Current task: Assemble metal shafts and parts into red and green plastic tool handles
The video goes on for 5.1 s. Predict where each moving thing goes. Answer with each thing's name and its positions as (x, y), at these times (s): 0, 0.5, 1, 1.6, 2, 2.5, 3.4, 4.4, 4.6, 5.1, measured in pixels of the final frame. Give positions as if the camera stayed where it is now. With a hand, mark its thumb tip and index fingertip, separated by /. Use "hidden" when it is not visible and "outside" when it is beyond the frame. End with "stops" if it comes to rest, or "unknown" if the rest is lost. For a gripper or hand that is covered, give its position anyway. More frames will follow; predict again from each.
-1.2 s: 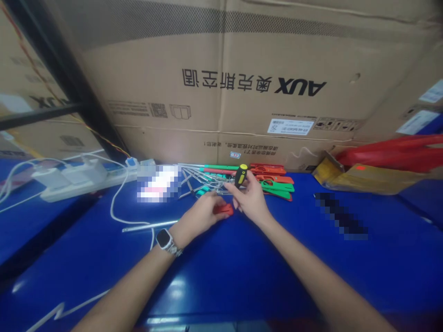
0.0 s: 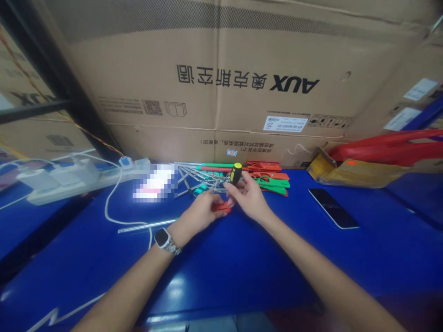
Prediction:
black and yellow screwdriver: (234, 179) (235, 180) (250, 209) (253, 214) stops
red-handled utility lighter with metal shaft: (186, 219) (186, 218) (193, 214) (217, 185) (212, 161) (218, 161) (212, 161) stops
green plastic handle half: hidden hidden hidden hidden hidden hidden hidden (265, 170) (263, 170) (234, 180)
green plastic handle half: hidden hidden hidden hidden hidden hidden hidden (256, 179) (246, 176) (228, 209)
left hand: (228, 212)/(224, 210) (226, 212)/(224, 210) (209, 217)/(206, 206) (220, 184)/(227, 174) (207, 160)/(212, 161) (214, 164)/(219, 163) (255, 184)/(257, 176) (247, 178)/(249, 173) (237, 180)/(238, 171) (220, 220)/(214, 208)
right hand: (226, 186)/(231, 183) (221, 186)/(235, 187) (246, 212)/(252, 215) (234, 188)/(226, 179) (229, 161)/(225, 156) (242, 167)/(234, 163) (275, 182)/(268, 178) (275, 177)/(268, 175) (270, 175)/(264, 173) (234, 188)/(235, 184)

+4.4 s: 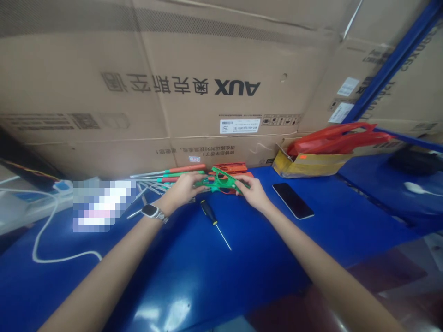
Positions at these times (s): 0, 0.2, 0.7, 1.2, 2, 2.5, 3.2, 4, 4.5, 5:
green plastic handle half: (225, 175) (220, 177) (190, 192) (178, 202) (183, 188) stops
green plastic handle half: (217, 185) (201, 186) (183, 225) (163, 230) stops
left hand: (209, 186)/(211, 179) (192, 191)/(197, 181) (177, 237)/(174, 224) (168, 203)/(165, 188) (179, 195)/(179, 194) (177, 197)/(179, 195) (177, 199)/(182, 198) (175, 197)/(179, 195) (179, 198)/(182, 199) (180, 195)/(183, 197)
right hand: (234, 181)/(230, 180) (225, 182)/(223, 178) (188, 201)/(192, 195) (175, 210)/(170, 202) (185, 205)/(182, 188) stops

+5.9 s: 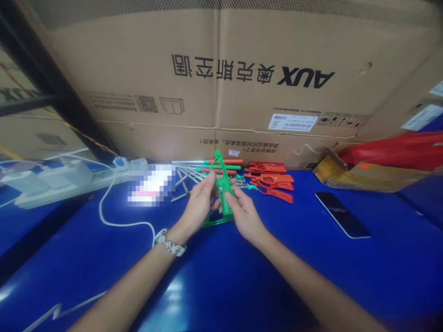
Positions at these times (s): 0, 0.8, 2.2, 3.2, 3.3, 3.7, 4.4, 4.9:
black and yellow screwdriver: hidden (247, 212) (252, 187) (245, 201) (245, 201) (239, 210) (242, 210) (243, 212)
green plastic handle half: (223, 184) (212, 195) (216, 196) (212, 196) stops
left hand: (218, 171)/(230, 178) (211, 183)/(220, 194) (217, 185)/(223, 197) (212, 180)/(219, 198) (212, 180)/(219, 198) (214, 181)/(218, 203) (213, 181)/(217, 201) (213, 180)/(219, 199)
right hand: (223, 193)/(218, 195) (243, 207)/(252, 209) (234, 185)/(238, 187) (227, 199)/(226, 200) (227, 198)/(226, 199) (222, 209)/(219, 208) (225, 207)/(221, 208) (226, 209)/(222, 211)

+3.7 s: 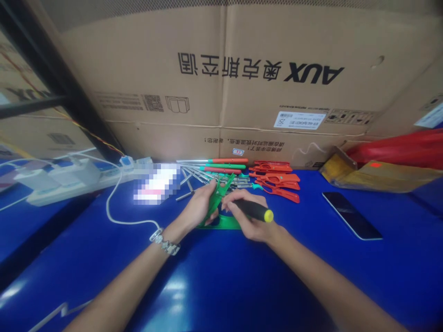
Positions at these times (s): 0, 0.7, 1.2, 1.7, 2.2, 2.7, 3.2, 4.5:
black and yellow screwdriver: (246, 208) (249, 208) (249, 211) (238, 219) (231, 220) (260, 178) (259, 205) hidden
left hand: (220, 179)/(223, 202) (219, 180)/(222, 199) (218, 179)/(224, 198) (220, 179)/(221, 204) (218, 181)/(218, 202) (220, 183)/(217, 188) (224, 186)/(221, 188) (212, 212)/(210, 196)
right hand: (228, 207)/(225, 207) (231, 205)/(227, 206) (233, 207)/(228, 209) (224, 215)/(219, 213) (220, 214)/(214, 211) (249, 173)/(249, 180) (255, 207)/(259, 205) (228, 206)/(222, 195)

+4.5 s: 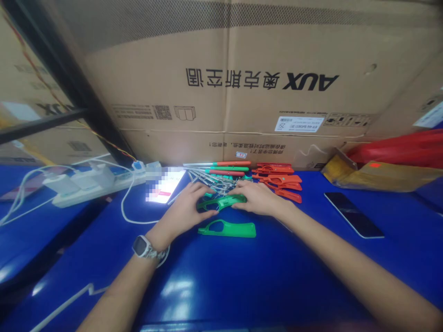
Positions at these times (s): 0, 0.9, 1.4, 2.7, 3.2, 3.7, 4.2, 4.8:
metal shaft with thin wire: hidden hidden hidden (211, 174) (204, 191) (204, 196) (206, 197) (208, 195)
small clear fuel tank: hidden hidden hidden (226, 201) (240, 201) (231, 204) stops
left hand: (218, 211)/(216, 197) (198, 189)/(200, 190) (202, 185)/(207, 173) (216, 174)/(221, 170) (207, 193)/(206, 195) (210, 200)/(209, 200) (214, 204)/(211, 204) (218, 203)/(217, 203)
right hand: (233, 207)/(227, 196) (227, 185)/(227, 184) (227, 166)/(226, 167) (224, 206)/(221, 196) (236, 204)/(234, 202) (231, 207)/(225, 203) (233, 207)/(226, 203) (233, 203)/(228, 200)

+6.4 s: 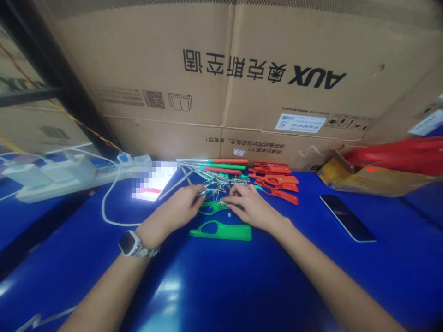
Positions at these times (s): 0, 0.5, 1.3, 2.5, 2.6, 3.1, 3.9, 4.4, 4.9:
metal shaft with thin wire: (201, 194) (201, 198) (200, 198) (196, 196) (193, 200) (167, 207) (164, 206) (160, 207) (159, 208)
left hand: (205, 196)/(207, 198) (212, 209)/(209, 204) (210, 212)/(205, 205) (201, 199)/(200, 197) (204, 200)/(204, 195) (217, 205)/(221, 194) (213, 207)/(212, 209) (210, 209)/(209, 211) (208, 214)/(211, 210)
right hand: (227, 206)/(221, 203) (229, 208)/(219, 203) (232, 212)/(225, 208) (226, 197)/(226, 197) (225, 197)/(224, 198) (222, 202)/(223, 201) (225, 203)/(221, 203) (222, 216)/(215, 215) (226, 217)/(214, 217)

